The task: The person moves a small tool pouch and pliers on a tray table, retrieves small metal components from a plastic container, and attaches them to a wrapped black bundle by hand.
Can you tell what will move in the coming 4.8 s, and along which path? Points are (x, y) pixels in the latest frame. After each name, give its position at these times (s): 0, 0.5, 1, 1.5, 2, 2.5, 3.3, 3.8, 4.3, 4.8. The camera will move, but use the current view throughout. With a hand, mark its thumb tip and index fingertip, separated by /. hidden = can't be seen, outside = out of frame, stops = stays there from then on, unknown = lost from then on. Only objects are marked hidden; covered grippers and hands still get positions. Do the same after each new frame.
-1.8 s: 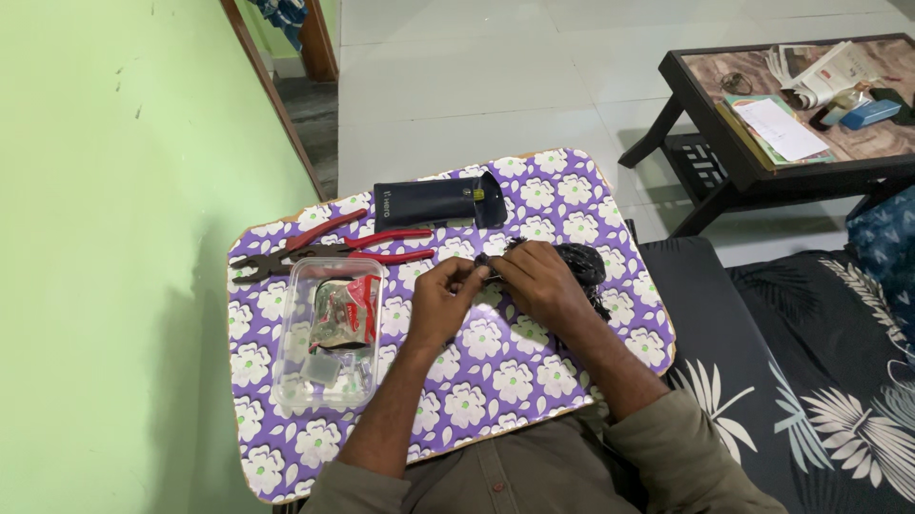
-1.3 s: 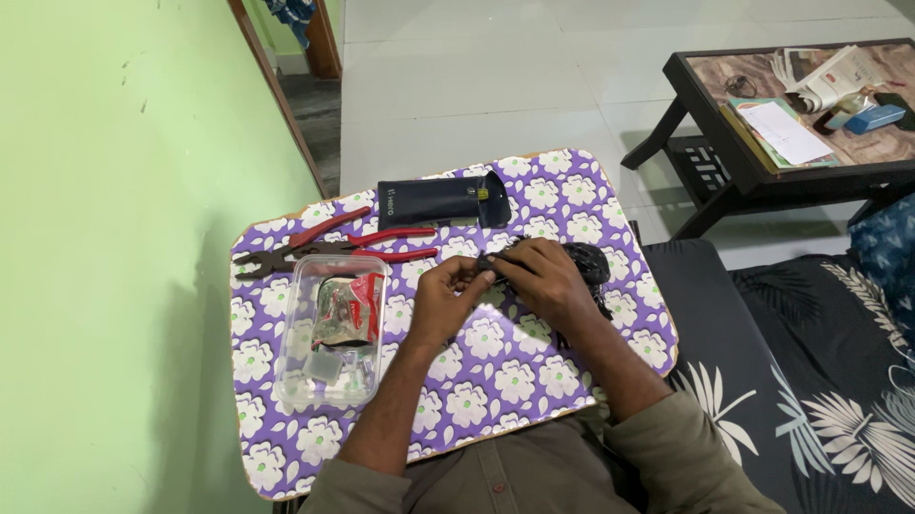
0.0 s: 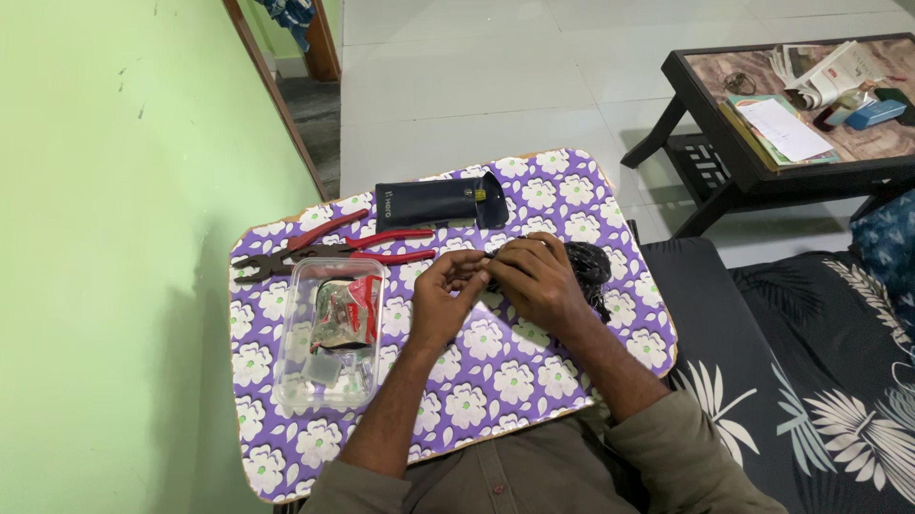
black wrapped thread bundle: (578, 267) (576, 265) (575, 265) (576, 264) (575, 264) (576, 265) (576, 265) (576, 267) (519, 277) (519, 277)
left hand: (486, 275)/(482, 254) (488, 277)/(487, 260) (487, 277)/(486, 259) (481, 272)/(484, 256) (483, 274)/(486, 258) (483, 274)/(486, 258) (486, 275)/(488, 262) (487, 271)/(486, 259) (440, 272)/(401, 235) (431, 277)/(385, 240)
right hand: (495, 275)/(490, 264) (500, 272)/(489, 261) (497, 274)/(491, 262) (496, 273)/(490, 262) (498, 272)/(491, 262) (499, 274)/(492, 262) (496, 273)/(494, 265) (496, 266)/(497, 259) (443, 234)/(441, 232) (412, 230)/(408, 227)

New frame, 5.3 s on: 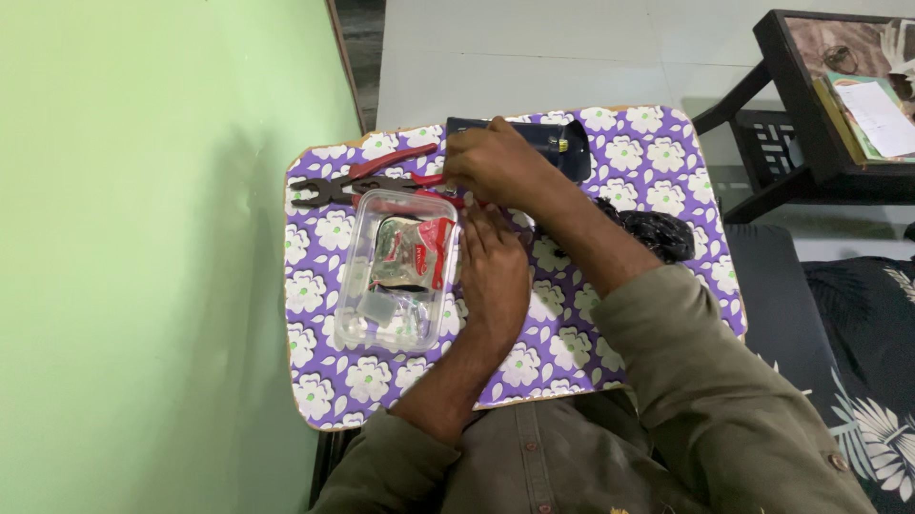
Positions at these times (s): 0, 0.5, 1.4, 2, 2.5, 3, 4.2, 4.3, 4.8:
small silver metal piece: hidden hidden hidden hidden hidden hidden (493, 221) (533, 233) (569, 228)
left hand: (519, 234)/(484, 203) (538, 300)/(529, 304) (407, 286)/(407, 228) (408, 283)/(399, 229) (409, 284)/(398, 226) (409, 285)/(399, 226) (412, 283)/(402, 215) (421, 288)/(404, 212) (585, 286)/(586, 253)
right hand: (452, 194)/(449, 183) (480, 218)/(473, 211) (440, 250)/(433, 234) (431, 258)/(426, 250) (439, 260)/(438, 256) (438, 261)/(440, 254) (504, 248)/(500, 234) (538, 246)/(531, 230) (579, 237)/(569, 221)

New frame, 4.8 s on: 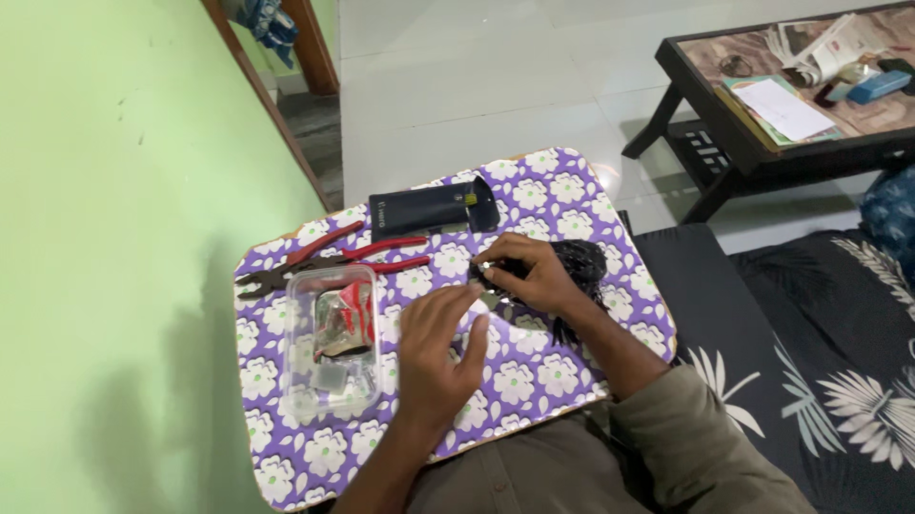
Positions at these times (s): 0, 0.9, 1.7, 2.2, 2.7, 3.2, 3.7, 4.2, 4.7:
left hand: (483, 321)/(475, 292) (472, 286)/(470, 272) stops

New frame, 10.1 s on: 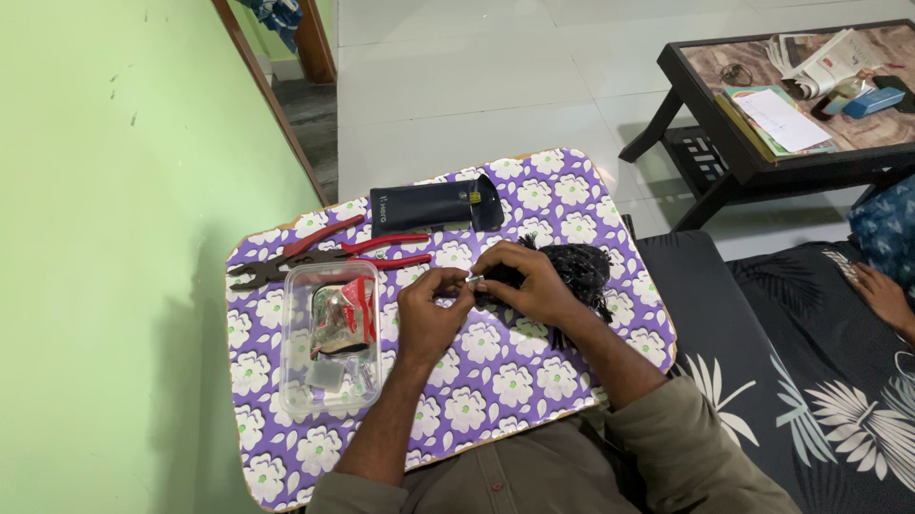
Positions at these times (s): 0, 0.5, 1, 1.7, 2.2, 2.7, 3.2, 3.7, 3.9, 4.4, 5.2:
small silver metal piece: (473, 278) (469, 280) hidden hidden hidden hidden hidden hidden (479, 258) (480, 261) (480, 266)
left hand: (470, 287)/(464, 274) (465, 284)/(460, 273) (451, 280)/(466, 265) (475, 286)/(472, 277) (463, 272)/(460, 269) (474, 276)/(478, 270) (468, 269)/(473, 265) (479, 273)/(486, 270) (477, 266)/(478, 265) (481, 272)/(483, 264) (475, 275)/(464, 242)
right hand: (480, 286)/(477, 271) (482, 285)/(482, 271) (483, 283)/(478, 269) (481, 284)/(476, 273) (486, 260)/(490, 251) (489, 276)/(476, 257) (488, 274)/(476, 256) (495, 275)/(492, 263) (494, 270)/(497, 257) (486, 274)/(481, 263) (491, 271)/(493, 264)

